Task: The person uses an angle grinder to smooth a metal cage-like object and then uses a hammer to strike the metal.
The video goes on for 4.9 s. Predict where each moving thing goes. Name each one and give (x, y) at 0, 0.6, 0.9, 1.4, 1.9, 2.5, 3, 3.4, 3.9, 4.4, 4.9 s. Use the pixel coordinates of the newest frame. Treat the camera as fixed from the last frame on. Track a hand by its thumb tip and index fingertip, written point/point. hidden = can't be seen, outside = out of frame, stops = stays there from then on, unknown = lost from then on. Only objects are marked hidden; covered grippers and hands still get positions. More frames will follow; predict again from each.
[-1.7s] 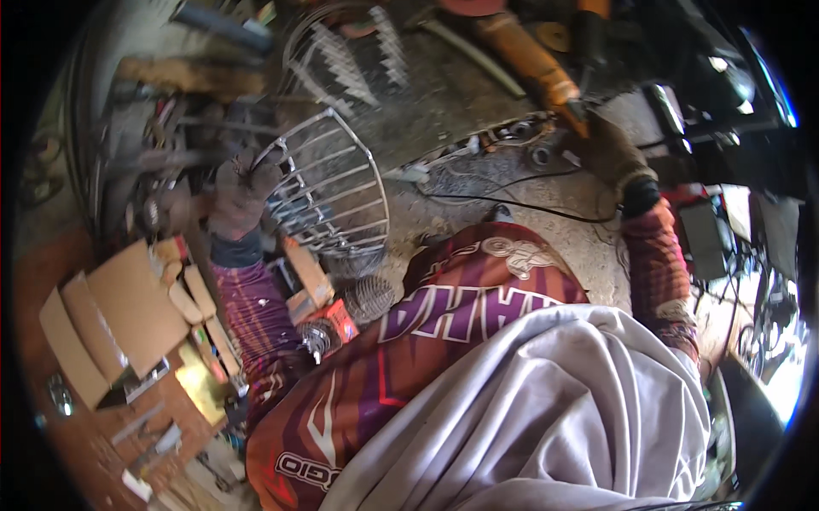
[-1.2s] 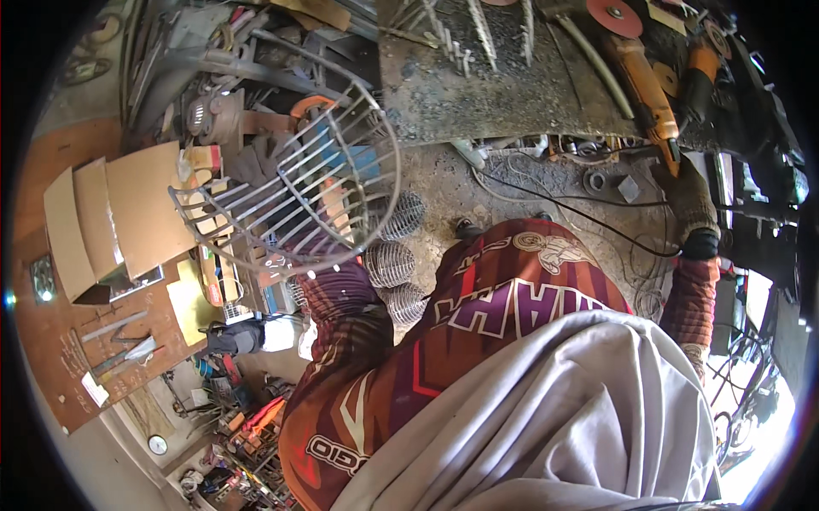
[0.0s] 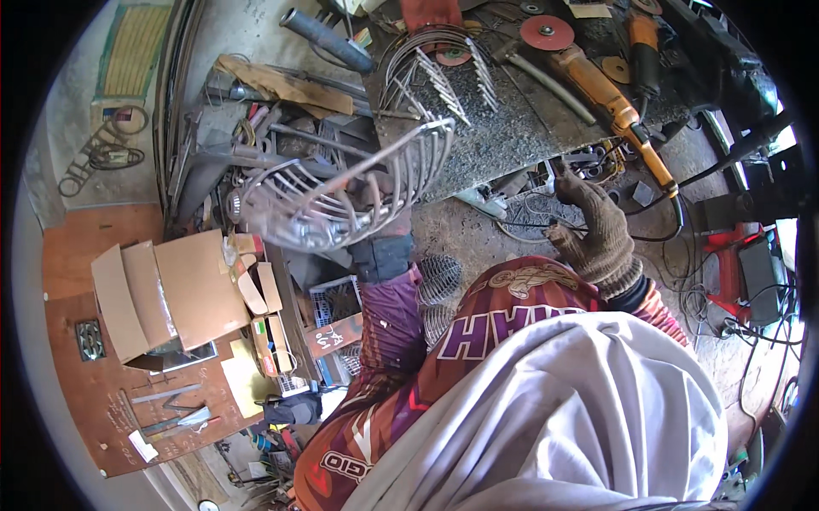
curved metal cage grille: (346, 189) (416, 142) (427, 150) (449, 156) (474, 163) (497, 182) (486, 187) (455, 187) (447, 197) (445, 198) (465, 195)
left hand: (335, 190)/(356, 169) (386, 171)/(411, 162) (380, 174)/(407, 155) (371, 174)/(385, 153) (457, 200)/(390, 157) (396, 187)/(416, 168) (397, 212)/(402, 194) (395, 228)/(385, 207) (389, 249)/(378, 210) (396, 259)/(393, 229) (423, 263)/(414, 223)
right hand: (548, 233)/(564, 177) (550, 183)/(568, 120) (568, 177)/(579, 121) (601, 170)/(589, 121) (604, 191)/(577, 141) (586, 227)/(553, 154) (573, 236)/(548, 155) (577, 212)/(532, 167) (556, 191)/(521, 177) (538, 182)/(520, 176) (531, 200)/(532, 178)

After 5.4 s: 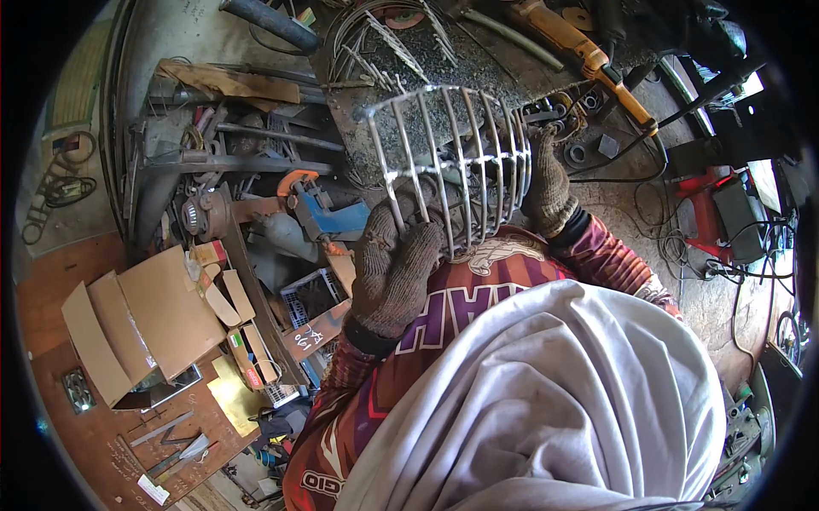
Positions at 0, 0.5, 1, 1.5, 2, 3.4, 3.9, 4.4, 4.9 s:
curved metal cage grille: (448, 166) (456, 177) (437, 172) (450, 174) (448, 173) (425, 164) (418, 156) (434, 189) (428, 214)
left hand: (430, 232)/(417, 190) (420, 224)/(414, 202) (302, 138)/(375, 117) (298, 144)/(373, 115) (298, 150)/(367, 115) (360, 180)/(350, 156) (356, 189)/(345, 165) (399, 168)/(359, 116) (384, 218)/(354, 223)
right hand: (510, 150)/(508, 131) (554, 131)/(501, 138) (515, 140)/(500, 125) (533, 128)/(494, 135) (537, 125)/(501, 130) (505, 151)/(497, 128) (516, 126)/(479, 137) (470, 180)/(454, 150) (464, 173)/(451, 113)

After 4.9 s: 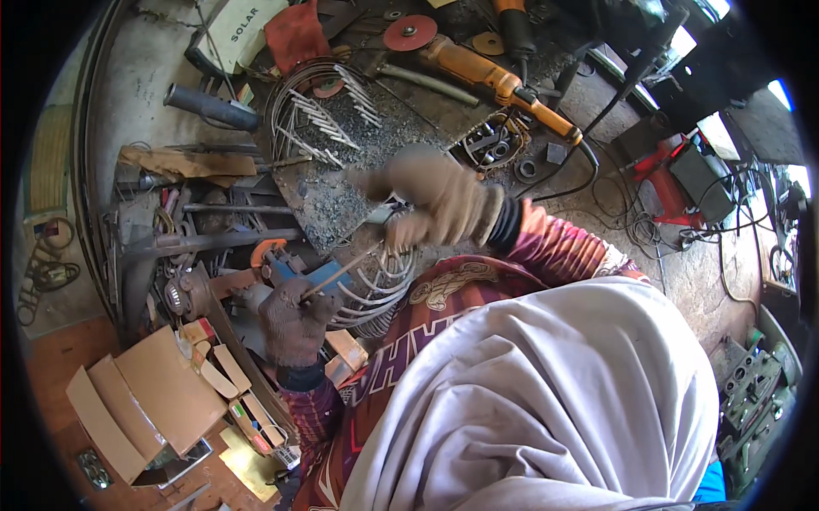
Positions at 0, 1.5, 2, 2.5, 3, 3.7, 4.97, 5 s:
curved metal cage grille: (371, 278) (370, 265) (392, 251) (434, 279) (491, 282) (437, 260) (442, 247) (442, 248)
steel hammer: (422, 80) (443, 174) (440, 206) (528, 182) (560, 177) (483, 269) (553, 286) (573, 292)
left hand: (332, 291)/(310, 298) (329, 277)/(321, 285) (306, 258)/(313, 246) (368, 284)/(362, 261) (438, 305)/(422, 272) (413, 274)/(390, 265) (408, 264)/(393, 270) (409, 266)/(395, 271)
right hand: (387, 241)/(369, 186) (428, 211)/(424, 191) (427, 229)/(425, 206) (521, 210)/(495, 188) (548, 202)/(524, 182) (487, 304)/(487, 270) (520, 305)/(498, 288) (528, 310)/(501, 292)

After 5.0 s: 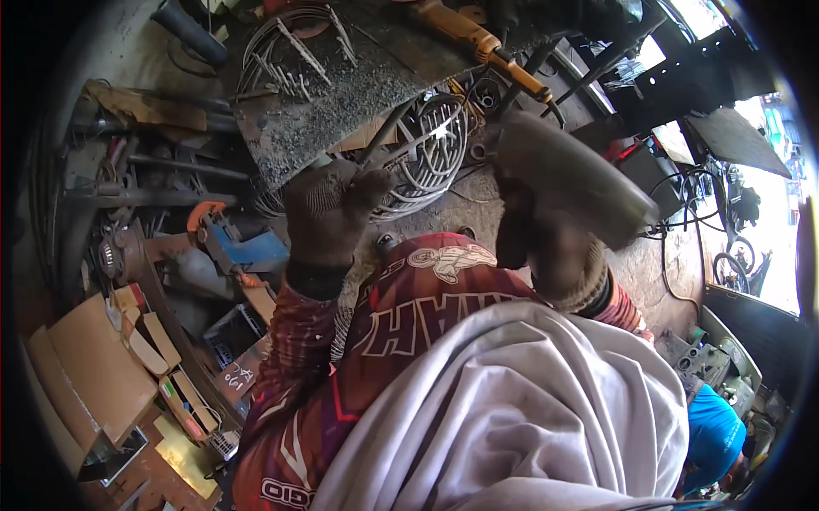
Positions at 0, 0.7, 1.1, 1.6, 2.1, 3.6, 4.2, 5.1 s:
curved metal cage grille: (420, 160) (409, 172) (405, 175) (409, 176) (402, 172) (389, 171) (386, 177) (386, 167)
steel hammer: (569, 185) (487, 173) (470, 185) (525, 158) (514, 176) (570, 202) (518, 163) (584, 177)
left hand: (384, 172)/(363, 185) (375, 181)/(353, 194) (348, 181)/(344, 182) (342, 191)/(335, 199) (330, 188)/(327, 198) (309, 201)/(304, 204) (294, 200)/(290, 192) (296, 196)/(297, 199)
right hand: (520, 210)/(490, 192) (495, 218)/(470, 207) (474, 217)/(460, 198) (537, 189)/(491, 174) (509, 219)/(490, 181) (492, 213)/(471, 198) (534, 195)/(489, 190) (544, 208)/(493, 184)

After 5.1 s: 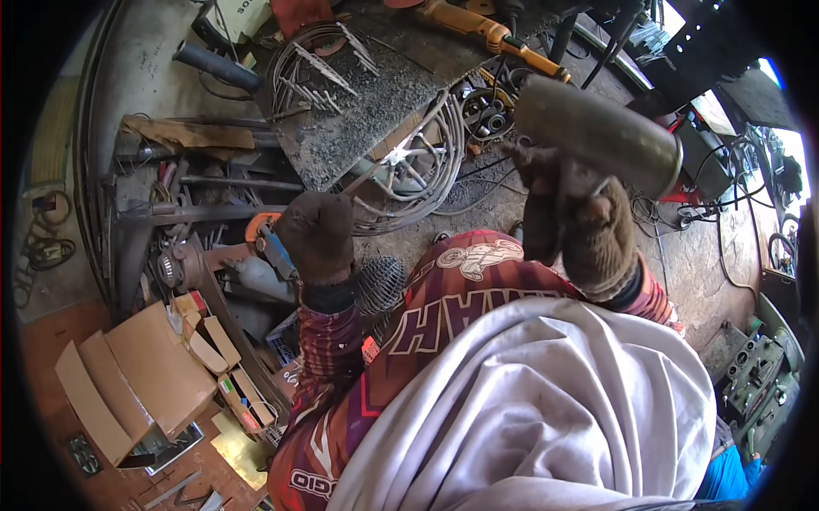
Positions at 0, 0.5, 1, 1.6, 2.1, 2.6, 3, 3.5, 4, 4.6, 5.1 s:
curved metal cage grille: (409, 166) (414, 178) (420, 174) (419, 172) (418, 172) (419, 185) (429, 196) (431, 179) (417, 163) (426, 163) (428, 165)
steel hammer: (591, 151) (502, 173) (571, 199) (551, 197) (545, 191) (545, 134) (568, 141) (523, 184) (475, 167) (518, 152) (552, 157)
left hand: (328, 201)/(330, 203) (360, 187)/(361, 205) (370, 178)/(360, 199) (372, 167)/(357, 192) (378, 166)/(360, 190) (356, 175)/(353, 193) (339, 187)/(351, 208) (372, 180)/(367, 188) (374, 167)/(363, 179) (367, 153)/(367, 178) (362, 154)/(360, 170)
right hand: (545, 188)/(505, 170) (522, 213)/(486, 204) (523, 224)/(494, 180) (518, 223)/(489, 205) (518, 212)/(498, 200) (555, 161)/(520, 159) (572, 166)/(549, 175) (539, 219)/(506, 193) (491, 204)/(487, 192) (514, 202)/(497, 190) (565, 190)/(517, 169)

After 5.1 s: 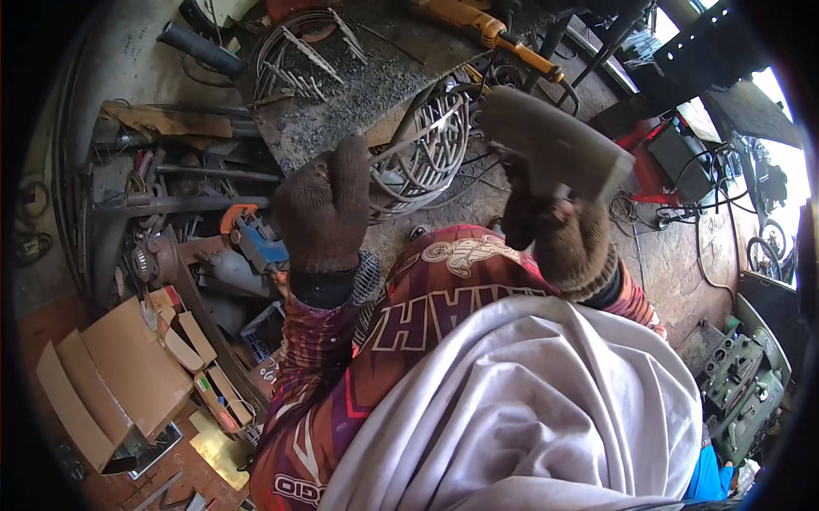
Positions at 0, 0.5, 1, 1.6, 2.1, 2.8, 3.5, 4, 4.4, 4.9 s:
curved metal cage grille: (420, 156) (416, 170) (423, 180) (425, 176) (430, 184) (430, 176) (428, 152) (418, 145) (410, 147) (417, 147)
steel hammer: (553, 153) (533, 125) (554, 139) (554, 133) (491, 97) (525, 77) (618, 215) (617, 192) (559, 132) (555, 169)
left hand: (352, 142)/(346, 159) (331, 153)/(341, 170) (321, 152)/(343, 174) (316, 161)/(334, 182) (380, 153)/(374, 173) (378, 171)/(365, 185) (382, 148)/(369, 161) (371, 137)/(358, 148) (362, 130)/(356, 147) (364, 131)/(356, 149)
right hand: (566, 187)/(514, 163) (542, 161)/(507, 153) (556, 162)/(533, 165) (547, 161)/(526, 155) (478, 144)/(484, 114) (501, 112)/(497, 94) (500, 202)/(494, 163) (522, 209)/(499, 155) (544, 173)/(518, 128) (509, 223)/(496, 174)

